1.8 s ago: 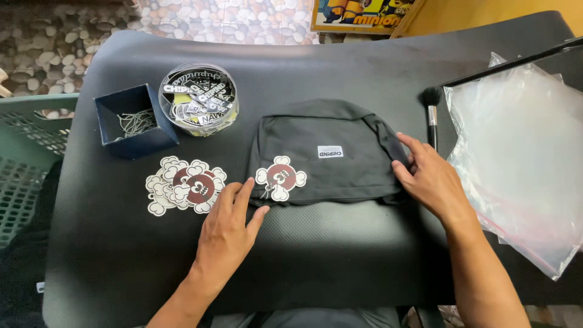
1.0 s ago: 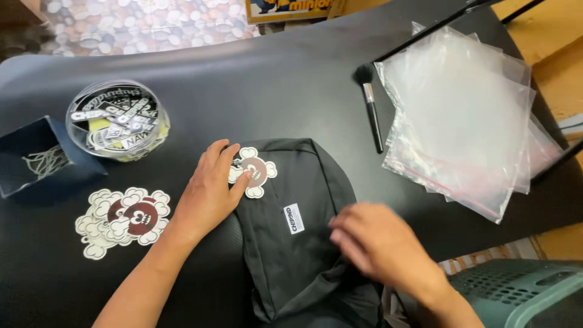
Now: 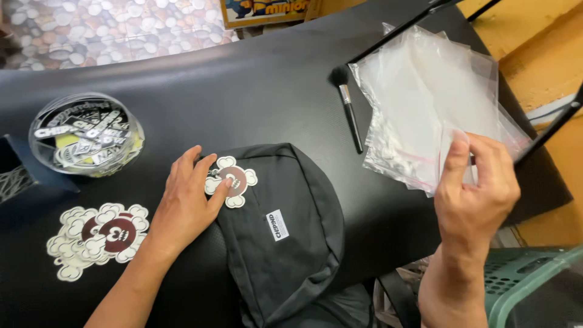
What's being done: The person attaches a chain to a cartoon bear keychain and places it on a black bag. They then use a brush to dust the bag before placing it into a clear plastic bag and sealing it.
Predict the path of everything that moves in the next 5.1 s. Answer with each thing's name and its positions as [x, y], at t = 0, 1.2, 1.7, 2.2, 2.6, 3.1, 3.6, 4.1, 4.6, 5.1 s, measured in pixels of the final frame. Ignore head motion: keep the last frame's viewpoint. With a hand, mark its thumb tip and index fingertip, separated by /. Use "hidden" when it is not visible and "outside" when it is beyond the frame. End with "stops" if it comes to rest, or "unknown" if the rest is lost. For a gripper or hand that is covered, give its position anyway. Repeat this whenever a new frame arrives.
black pouch with cartoon tag: [278, 232] [281, 236] [281, 236] [280, 236] [285, 226] [260, 203] [253, 196] [254, 182] [254, 204] [256, 217]
clear plastic zip bag: [446, 114] [228, 110] [231, 102] [234, 94] [231, 95] [228, 96] [227, 102] [224, 104] [238, 117] [239, 129]
left hand: [226, 182]/[213, 158] [220, 169]/[201, 153] [207, 130]/[203, 128] [209, 126]/[206, 120] [212, 134]/[210, 128] [232, 150]/[225, 141] [224, 158]/[222, 149] [216, 164]/[222, 152] [210, 196]/[212, 184] [208, 210]/[209, 200]
right hand: [462, 139]/[459, 138] [292, 138]/[282, 124] [275, 157]/[306, 106] [306, 174]/[305, 162] [326, 163]/[325, 157] [318, 143]/[315, 141] [315, 160]/[324, 146] [303, 147]/[320, 119] [309, 165]/[309, 155] [285, 293]/[259, 282]

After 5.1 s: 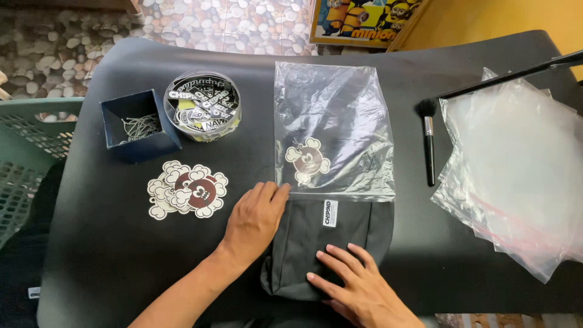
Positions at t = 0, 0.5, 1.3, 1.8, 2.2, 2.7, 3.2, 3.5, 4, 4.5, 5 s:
black pouch with cartoon tag: [331, 214] [330, 165] [328, 143] [326, 141] [322, 137] [322, 129] [322, 141] stops
clear plastic zip bag: [332, 132] [331, 130] [329, 124] [325, 125] [325, 128] [325, 130] [322, 134] [325, 141] [325, 147] [324, 147] [320, 148]
left hand: [283, 195]/[287, 187] [274, 194]/[287, 188] [287, 195]/[290, 187] [278, 183]/[274, 171] [279, 191]/[282, 170] [278, 201]/[282, 185] [287, 199]/[293, 187] [290, 201]/[293, 199] [267, 213]/[284, 212] [275, 218]/[281, 214] [281, 219]/[287, 208]
right hand: [328, 296]/[309, 277] [349, 229]/[338, 220] [346, 193]/[347, 194] [327, 207]/[321, 196] [325, 201]/[318, 197] [319, 184]/[325, 168] [381, 188]/[379, 172] [383, 203]/[377, 194] [384, 223]/[373, 204] [373, 227]/[376, 206] [314, 202]/[310, 194]

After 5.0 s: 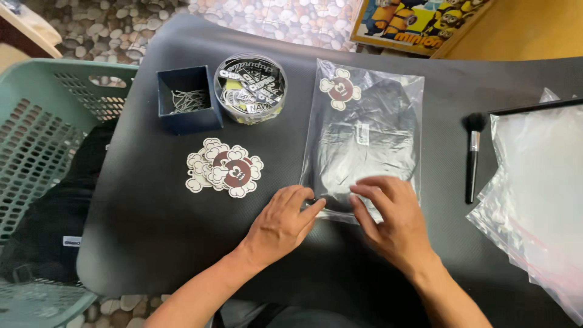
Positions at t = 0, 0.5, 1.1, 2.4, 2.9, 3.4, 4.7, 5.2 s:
black pouch with cartoon tag: [366, 140] [366, 140] [366, 140] [366, 140] [366, 140] [366, 140] [390, 193] [362, 207]
clear plastic zip bag: [364, 146] [369, 141] [364, 143] [365, 148] [374, 150] [368, 150] [380, 181] [356, 198]
CHIPIND logo sticker: hidden hidden [259, 85] [365, 224] [369, 140] [372, 131] [369, 174] [365, 205]
left hand: [314, 211]/[322, 201] [314, 213]/[317, 203] [314, 212]/[317, 204] [336, 193]/[332, 197] [343, 188]/[342, 190] [313, 209]/[319, 207] [318, 173]/[307, 150] [360, 294]/[330, 280]
right hand: [351, 199]/[349, 191] [274, 91]/[269, 87] [262, 94]/[263, 93] [370, 225]/[360, 222] [353, 193]/[373, 154] [412, 232]/[394, 228] [477, 184]/[476, 180] [400, 100]/[399, 93]

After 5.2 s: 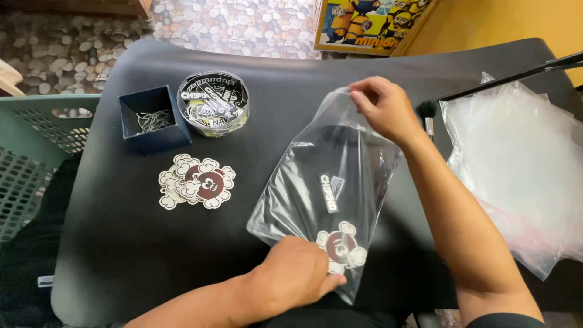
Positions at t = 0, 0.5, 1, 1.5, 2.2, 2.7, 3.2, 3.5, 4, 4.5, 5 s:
black pouch with cartoon tag: [323, 196] [326, 197] [336, 210] stops
clear plastic zip bag: [324, 191] [323, 196] [335, 207] stops
CHIPIND logo sticker: [328, 194] [328, 194] [340, 206] [340, 207] [339, 207] [339, 208] [339, 209] [339, 210] [337, 212] stops
left hand: [339, 281]/[310, 274] [293, 196]/[276, 171] [319, 134]/[313, 118] [343, 132]/[335, 122] [336, 127]/[333, 116] [334, 124]/[329, 125] [334, 120]/[330, 121] [335, 119]/[331, 121] [334, 122]/[330, 126] stops
right hand: [352, 96]/[350, 89] [364, 155]/[390, 131] [385, 118]/[393, 114] [367, 128]/[375, 121] [372, 122]/[377, 123] [371, 137]/[374, 112] [377, 129]/[379, 113] [376, 128]/[380, 110] [374, 125]/[383, 103] [370, 137]/[372, 130] [381, 127]/[382, 131]

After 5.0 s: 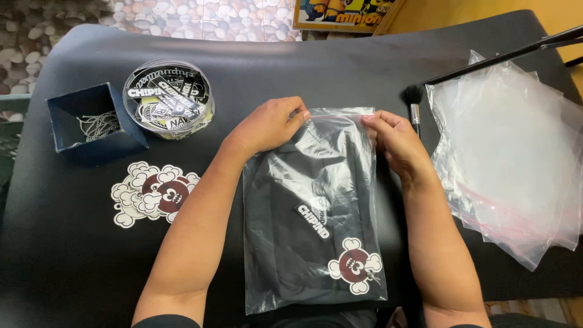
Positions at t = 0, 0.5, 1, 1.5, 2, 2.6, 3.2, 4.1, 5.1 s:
left hand: [305, 115]/[301, 121] [305, 114]/[299, 121] [305, 115]/[304, 117] [306, 115]/[305, 116] [307, 114]/[306, 115] [322, 111]/[315, 105] [333, 104]/[324, 110] [329, 109]/[321, 115] [334, 110]/[329, 113]
right hand: [363, 119]/[364, 123] [367, 115]/[367, 119] [369, 113]/[367, 116] [369, 114]/[368, 117] [369, 113]/[368, 114] [365, 112]/[363, 115] [372, 108]/[369, 111] [343, 119]/[346, 114] [365, 107]/[364, 112]

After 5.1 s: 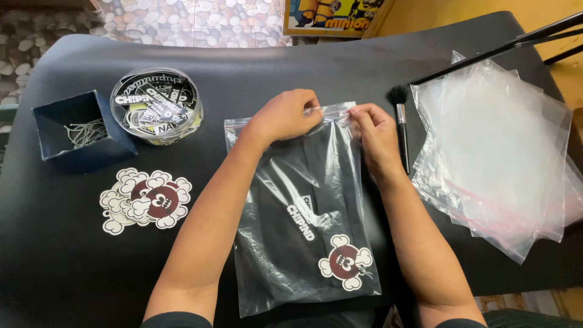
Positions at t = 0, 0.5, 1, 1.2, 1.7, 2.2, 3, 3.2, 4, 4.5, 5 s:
left hand: [320, 112]/[316, 115] [333, 112]/[329, 115] stops
right hand: [351, 109]/[350, 113] [345, 113]/[345, 111] [339, 124]/[342, 116] [354, 113]/[353, 112] [350, 112]/[352, 114] [348, 111]/[350, 114] [353, 108]/[350, 111] [347, 110]/[347, 111] [349, 110]/[345, 113] [341, 114]/[341, 114] [344, 109]/[336, 111]

